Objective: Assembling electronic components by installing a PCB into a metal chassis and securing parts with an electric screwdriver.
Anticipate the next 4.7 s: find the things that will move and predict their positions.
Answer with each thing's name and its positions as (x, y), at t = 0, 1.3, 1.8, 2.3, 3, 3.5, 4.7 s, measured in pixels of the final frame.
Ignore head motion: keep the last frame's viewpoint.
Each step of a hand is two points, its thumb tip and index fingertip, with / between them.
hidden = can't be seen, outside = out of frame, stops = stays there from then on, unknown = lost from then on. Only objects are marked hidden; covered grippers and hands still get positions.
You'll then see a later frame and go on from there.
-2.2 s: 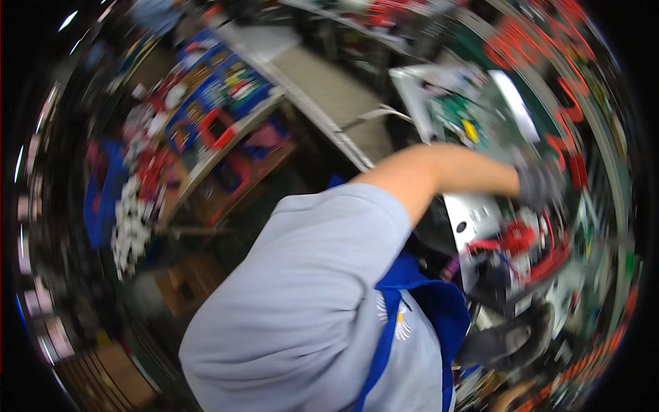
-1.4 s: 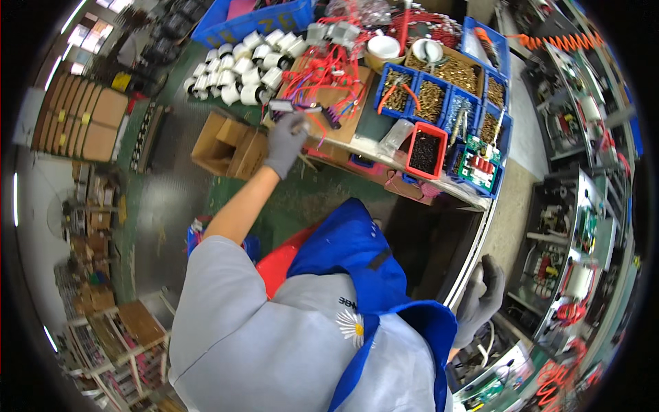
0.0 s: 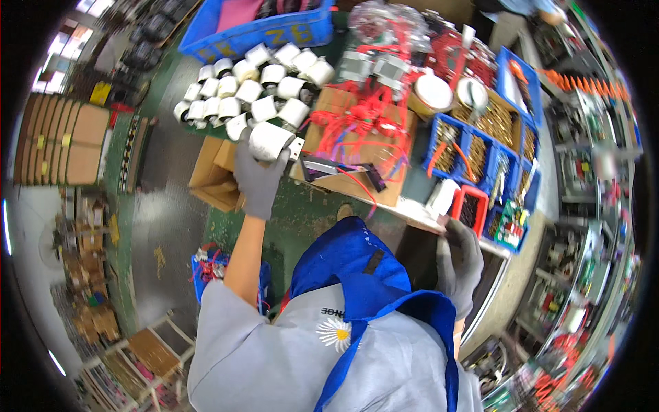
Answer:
white cylindrical capacitor: (270, 141) outside outside outside outside stops
left hand: (286, 152)/(248, 131) (479, 381)/(495, 368) (486, 351)/(497, 340) (478, 342)/(488, 336) (500, 223)/(515, 199) (485, 132)/(477, 117) (522, 137)/(527, 135)
right hand: (443, 241)/(451, 223) outside outside outside (490, 401)/(503, 408) (486, 366)/(503, 362) (449, 378)/(463, 374)

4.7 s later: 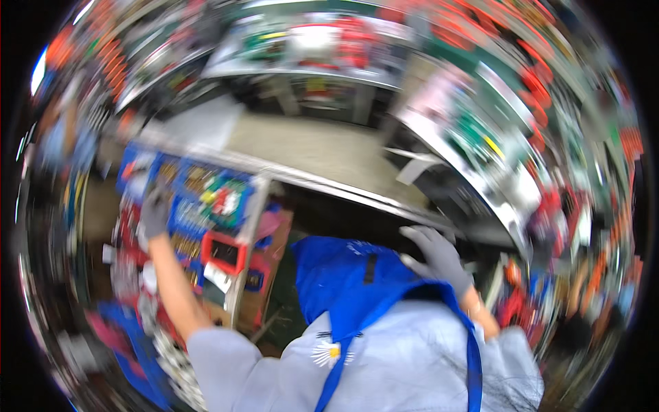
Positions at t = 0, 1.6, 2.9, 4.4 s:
dark grey electric screwdriver: hidden (628, 181) (590, 173) (576, 160)
left hand: (149, 208)/(149, 198) (551, 149)/(552, 149) (488, 191)/(516, 153) (500, 185)/(516, 160)

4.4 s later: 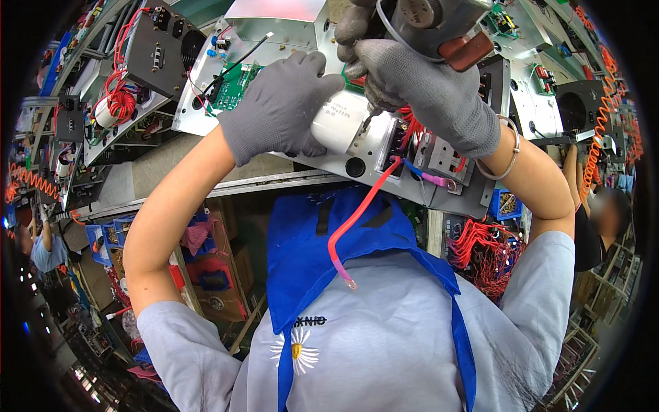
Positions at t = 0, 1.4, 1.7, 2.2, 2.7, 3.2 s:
dark grey electric screwdriver: (414, 36) (408, 50) (504, 82) (348, 73) (276, 71) (277, 54)
left hand: (322, 135)/(333, 90) (322, 143)/(327, 92) (226, 143)/(238, 122) (268, 141)/(300, 136) (257, 132)/(277, 128) (279, 137)/(318, 150)
right hand: (361, 47)/(345, 40) (363, 91)/(382, 41) (536, 66)/(480, 2) unknown

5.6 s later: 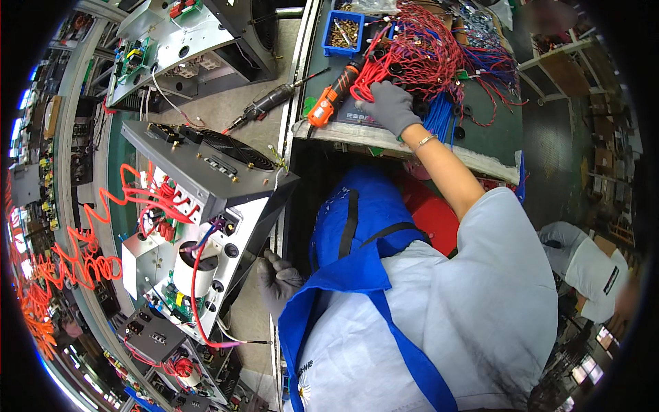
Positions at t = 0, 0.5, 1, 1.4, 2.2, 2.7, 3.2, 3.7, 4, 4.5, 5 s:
short red wire with ring terminals: hidden hidden hidden (376, 47) (514, 69) (427, 102) (453, 95) (277, 308) (238, 305) (202, 311) (179, 288)
short blue wire with ring terminals: hidden hidden hidden hidden hidden hidden (450, 97) (278, 314) (228, 317) (182, 307) (168, 317)
thick red cable with ring lug: (195, 304) (195, 304) (195, 304) (195, 304) (195, 304) (195, 304) (195, 304) (195, 304) (195, 304) (151, 287) (145, 293)
left hand: (260, 265)/(266, 257) (282, 257)/(291, 249) (281, 269)/(289, 263) (276, 254)/(284, 248) (271, 251)/(280, 247) (273, 241)/(283, 236) (293, 245)/(300, 223) (327, 281)/(323, 265) (267, 284)/(267, 275) (188, 335)/(199, 306) (222, 289)/(217, 268)
right hand: (366, 104)/(375, 95) (362, 85)/(366, 81) (364, 61)/(371, 58) (361, 77)/(368, 73) (482, 73)/(481, 80) (437, 117)/(445, 115) (484, 119)/(484, 123) (297, 311)/(293, 298) (243, 315)/(235, 299) (198, 302)/(184, 298) (182, 306)/(171, 305)

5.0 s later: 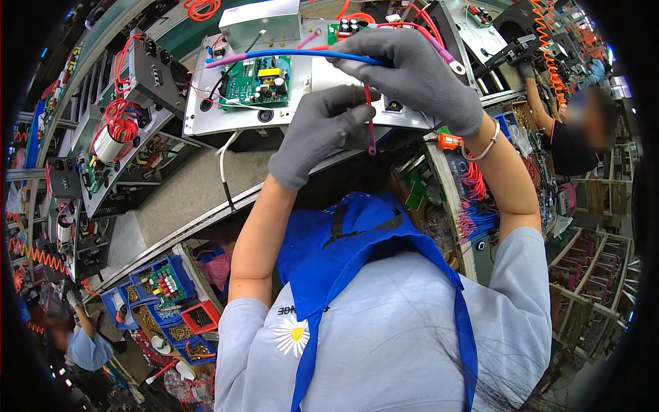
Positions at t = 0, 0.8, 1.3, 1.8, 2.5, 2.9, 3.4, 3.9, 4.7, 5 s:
short red wire with ring terminals: (355, 64) (347, 112) (332, 119) hidden hidden hidden hidden hidden hidden hidden
short blue wire with ring terminals: (309, 53) (329, 77) (329, 111) (314, 102) (349, 69) hidden hidden hidden hidden hidden
thick red cable with ring lug: (424, 33) (402, 74) (383, 99) hidden hidden hidden hidden hidden hidden hidden
left hand: (368, 113)/(369, 102) (365, 113)/(361, 105) (295, 108)/(301, 105) (306, 113)/(296, 105) (158, 312)/(159, 322) (160, 329)/(159, 328) (200, 348)/(193, 350) (197, 347)/(194, 348) (197, 360)/(198, 355) (197, 346)/(207, 342)
right hand: (351, 69)/(335, 55) (370, 102)/(357, 83) (356, 121)/(347, 108) (327, 116)/(325, 104) (350, 85)/(364, 79) (358, 74)/(375, 68) (249, 147)/(274, 133) (210, 186)/(236, 173) (327, 88)/(344, 90) (346, 78)/(362, 80)

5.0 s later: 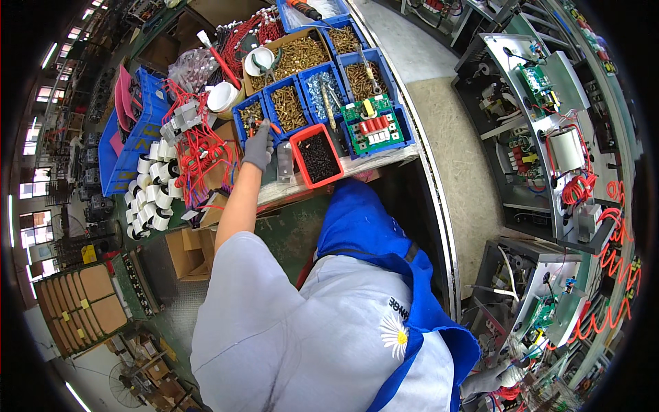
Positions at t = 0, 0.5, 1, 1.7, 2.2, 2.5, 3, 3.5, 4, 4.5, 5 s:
short red wire with ring terminals: hidden hidden hidden hidden (489, 366) (494, 360) (495, 362) (499, 363) (495, 362) (499, 354) (493, 364)
short blue wire with ring terminals: hidden hidden hidden (507, 356) (505, 346) (506, 343) (504, 372) (500, 400) (550, 374) (539, 328) (532, 346)
left hand: (263, 120)/(268, 136) (269, 111)/(268, 120) (309, 91)/(304, 92) (518, 337)/(513, 336) (512, 353)/(505, 348) (512, 353)/(507, 347) (520, 343)/(518, 344) (524, 344)/(522, 346) (526, 342)/(515, 346) (526, 336)/(519, 339) (519, 350)/(511, 348)
right hand: (510, 360)/(503, 360) (508, 361)/(501, 364) (513, 349)/(513, 347) (494, 361)/(496, 360) (490, 357)/(496, 358) (490, 355)/(498, 355) outside outside/(498, 406) (538, 390)/(529, 384) (532, 345)/(532, 346) (526, 357)/(528, 356)

